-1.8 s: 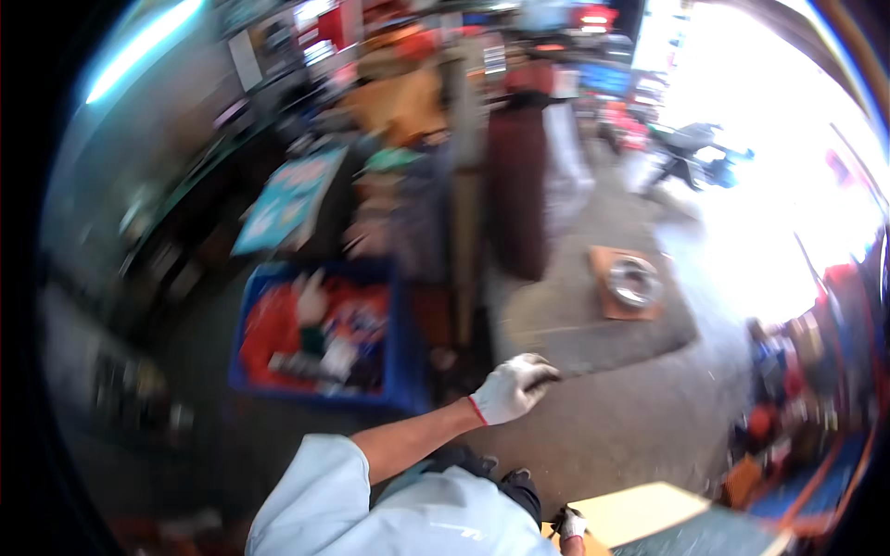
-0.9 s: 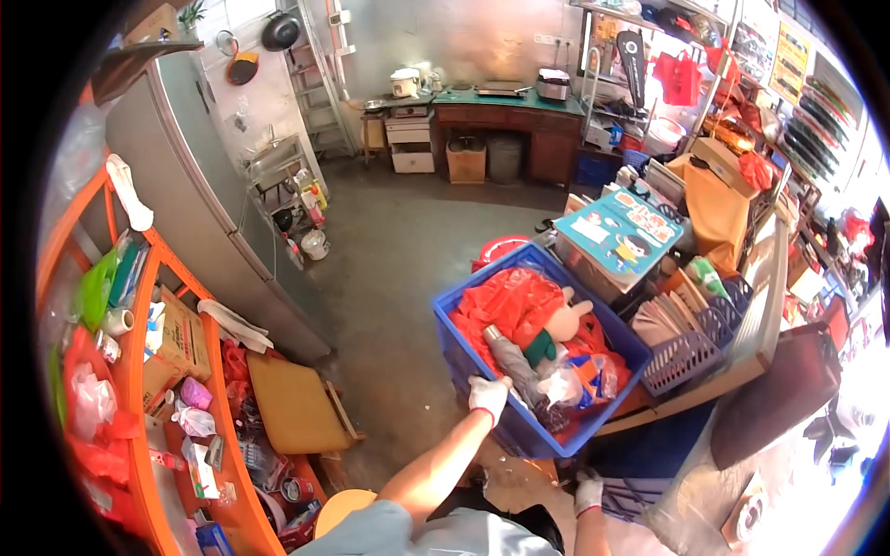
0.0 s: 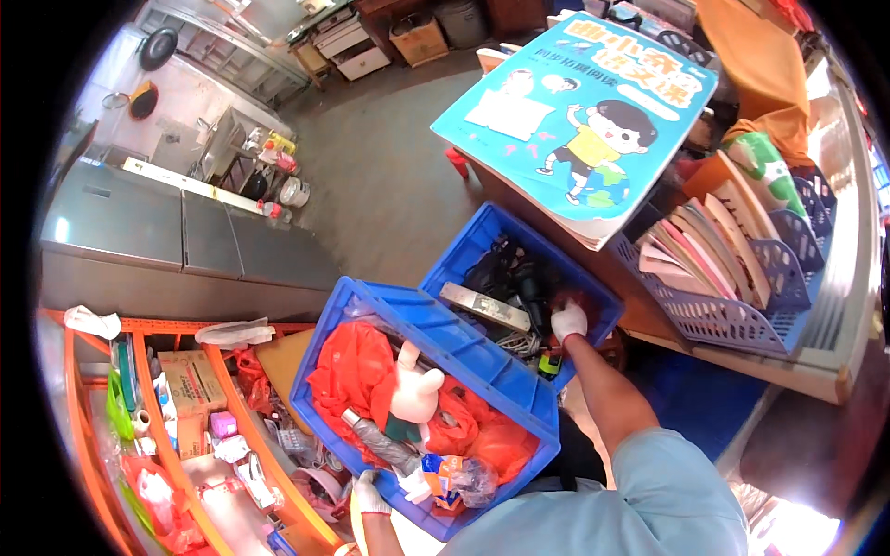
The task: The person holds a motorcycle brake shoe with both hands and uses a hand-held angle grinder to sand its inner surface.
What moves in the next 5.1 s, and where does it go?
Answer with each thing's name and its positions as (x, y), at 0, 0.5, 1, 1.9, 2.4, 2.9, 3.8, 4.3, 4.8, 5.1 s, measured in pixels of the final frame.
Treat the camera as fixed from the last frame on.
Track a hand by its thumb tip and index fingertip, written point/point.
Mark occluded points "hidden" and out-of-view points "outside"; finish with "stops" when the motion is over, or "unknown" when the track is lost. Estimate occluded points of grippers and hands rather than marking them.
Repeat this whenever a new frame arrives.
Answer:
blue plastic crate with red bags and toy rabbit: (424, 406) (421, 408) (412, 398) (493, 314) (504, 328) (504, 328) (504, 328) (504, 328) hidden hidden
green and black angle grinder: (528, 289) (523, 282) (546, 326) outside outside outside outside (772, 546) (790, 523) (808, 500)
ring-shaped metal brake shoe: (762, 522) (762, 522) (762, 522) (762, 522) (762, 522) (762, 522) (762, 522) (737, 460) (799, 462) (815, 462)
orange cardboard backing card: (762, 509) (762, 509) (762, 509) (762, 509) (762, 509) (762, 509) (762, 509) (731, 454) (793, 459) (809, 459)
clear plastic blister cover: (762, 517) (762, 517) (762, 517) (762, 517) (762, 517) (762, 517) (762, 517) (744, 468) (807, 472) (823, 471)
left hand: (371, 469)/(367, 466) (373, 484)/(367, 475) (375, 446)/(364, 426) (460, 348)/(446, 344) (501, 423)/(503, 420) outside (784, 540)/(789, 530) (734, 473)/(730, 451) (732, 466)/(731, 468) (796, 426)/(793, 427)
right hand: (555, 305)/(564, 299) (525, 308)/(546, 284) (554, 374)/(568, 312) outside outside outside outside (762, 555)/(768, 542) (783, 532)/(786, 522) (804, 507)/(804, 499)

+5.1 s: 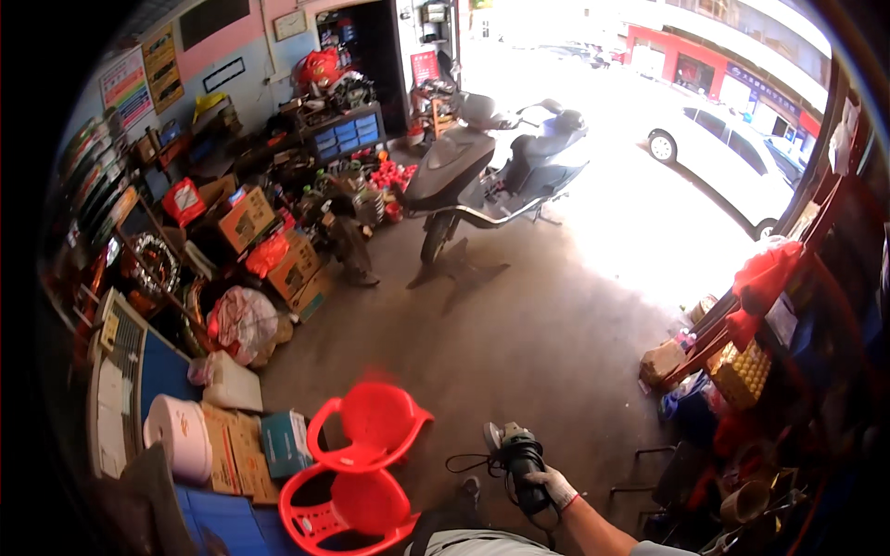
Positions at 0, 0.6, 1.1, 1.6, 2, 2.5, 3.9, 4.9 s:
green and black angle grinder: (523, 464) (627, 366) (671, 325) (662, 289) (663, 280) (680, 236) (717, 171) (688, 176)
ring-shaped metal brake shoe: (411, 482) (547, 333) (601, 273) (621, 283) (630, 288) stops
orange cardboard backing card: (419, 480) (551, 336) (602, 279) (622, 291) stops
clear plastic blister cover: (411, 482) (548, 333) (602, 272) (622, 281) (631, 284) stops
left hand: outside (552, 339)/(539, 333) (608, 272)/(598, 272) (621, 278)/(620, 277) (626, 285)/(623, 285) (657, 256)/(661, 264) (697, 187)/(702, 191) (692, 183)/(698, 191)
right hand: (527, 478)/(522, 467) (632, 374)/(632, 366) (668, 329)/(668, 334) (666, 278)/(661, 294) (665, 271)/(662, 281) (680, 230)/(677, 238) (719, 178)/(718, 177) (702, 183)/(699, 169)

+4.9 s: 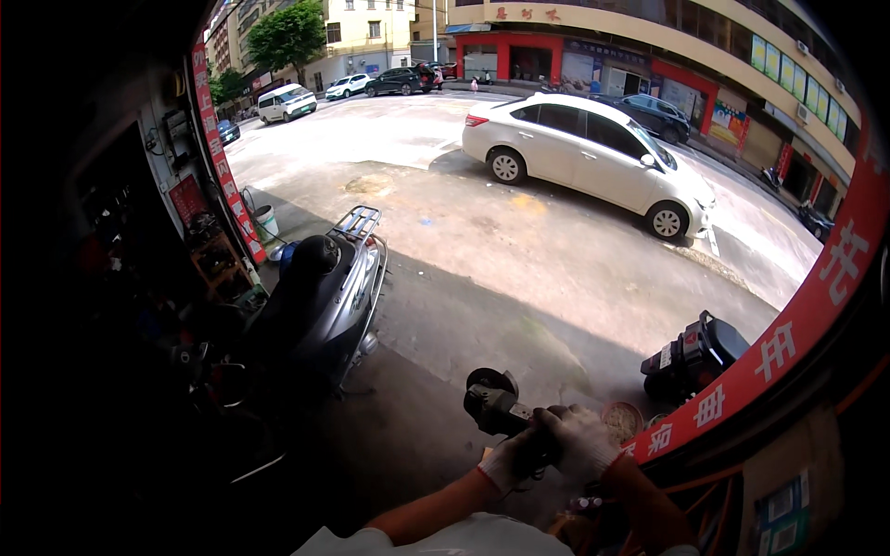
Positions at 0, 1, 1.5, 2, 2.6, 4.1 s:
green and black angle grinder: (517, 420) (508, 434) (469, 418) (479, 425) (405, 381) hidden
left hand: (532, 425)/(550, 424) (516, 442)/(527, 438) (466, 418)/(489, 411) (492, 445)/(499, 424) (417, 387)/(416, 377) (429, 405)/(441, 416)
right hand: (552, 453)/(543, 410) (587, 445)/(583, 430) (576, 455)/(564, 452) (528, 456)/(522, 436) (643, 432)/(633, 421) unknown

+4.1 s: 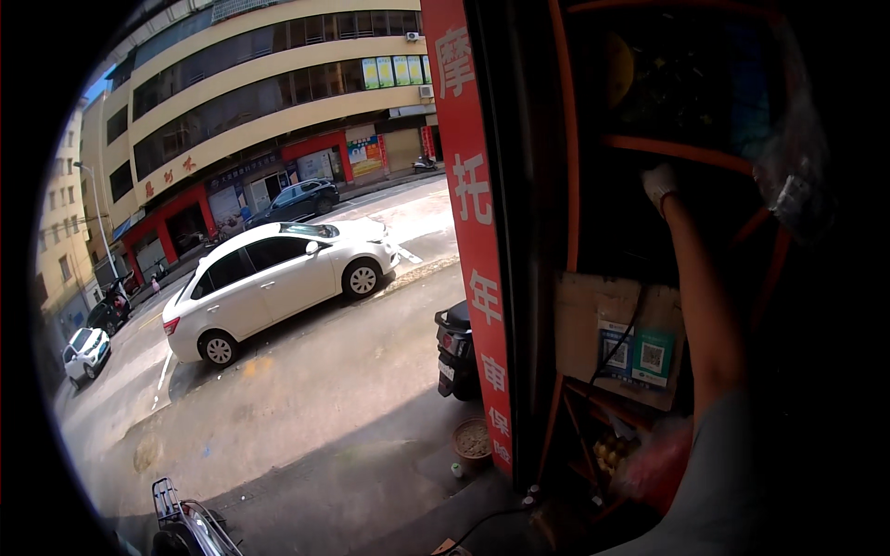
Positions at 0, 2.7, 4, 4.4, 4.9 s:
right hand: (638, 167)/(647, 168) (621, 182)/(629, 177) unknown

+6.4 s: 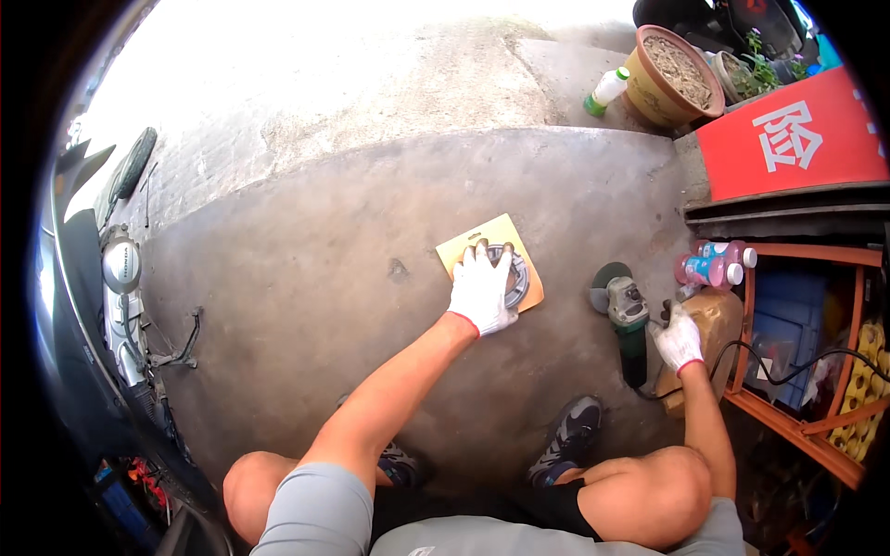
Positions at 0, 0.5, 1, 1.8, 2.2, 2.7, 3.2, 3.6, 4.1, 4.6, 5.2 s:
ring-shaped metal brake shoe: (501, 275) (539, 279) (543, 274) (517, 247) (495, 246) (511, 253) (506, 279) (502, 267) (489, 266) (515, 289) (519, 264)
orange cardboard backing card: (491, 264) (555, 276) (561, 270) (610, 273) (569, 279) (574, 317) (527, 350) (514, 348) (645, 193) stops
clear plastic blister cover: (501, 275) (539, 278) (543, 270) (516, 246) (493, 245) (509, 252) (505, 278) (501, 263) (492, 266) (515, 286) (529, 252)
left hand: (516, 310)/(510, 245) (548, 306)/(530, 248) (537, 278)/(528, 285) (469, 217)/(504, 206) (447, 210)/(478, 205) (452, 208)/(485, 217) (500, 273)/(481, 253) (490, 261)/(470, 243) (478, 257)/(464, 234) (510, 277)/(498, 248) (525, 262)/(529, 253)
right hand: (653, 324)/(662, 306) (583, 269)/(569, 279) (576, 256)/(553, 251) (666, 249)/(638, 232) (615, 244)/(622, 223) (569, 249)/(569, 231) (553, 281)/(552, 264) (547, 281)/(536, 272) (689, 199)/(702, 184) (545, 265)/(553, 263) (542, 265)/(552, 266)

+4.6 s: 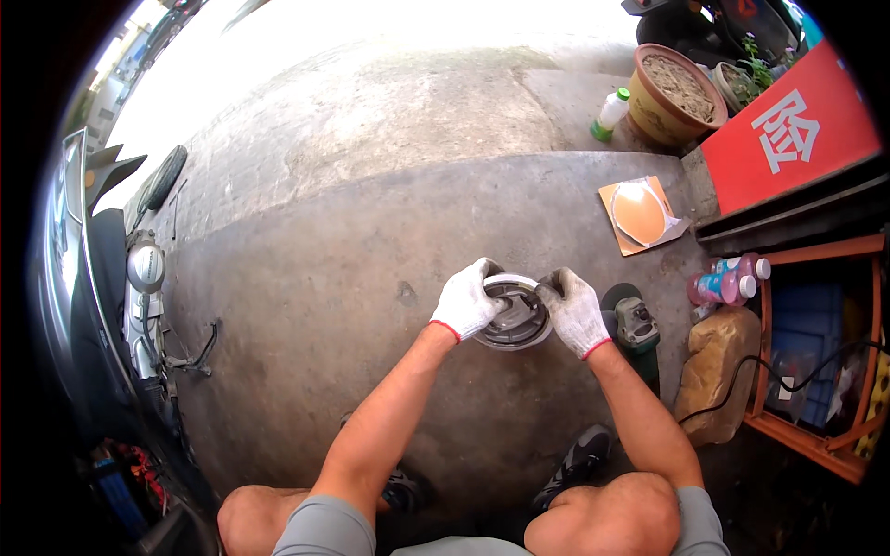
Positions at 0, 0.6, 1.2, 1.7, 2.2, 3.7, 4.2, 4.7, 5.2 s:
green and black angle grinder: (637, 339) (637, 339) (637, 339) (637, 339) (625, 335) (596, 290) (605, 325) (606, 326) (602, 334)
ring-shaped metal brake shoe: (510, 313) (515, 289) (510, 268) (479, 276) (474, 271) (444, 266) (480, 274) (481, 282) hidden
clear plastic blister cover: (512, 311) (526, 278) (631, 203) (650, 212) stops
left hand: (506, 303)/(495, 275) (522, 288)/(526, 280) (515, 286)/(520, 268) (465, 286)/(456, 268) (451, 277)/(449, 267) (415, 279)/(417, 274) (452, 286)/(449, 279) (465, 292)/(455, 275) unknown
right hand: (540, 289)/(549, 288) (538, 290)/(548, 291) (674, 214)/(671, 218) (654, 316)/(664, 302) (617, 354)/(650, 303) (568, 303)/(596, 264) (551, 340)/(584, 296) (552, 335)/(587, 285) (551, 337)/(580, 286)

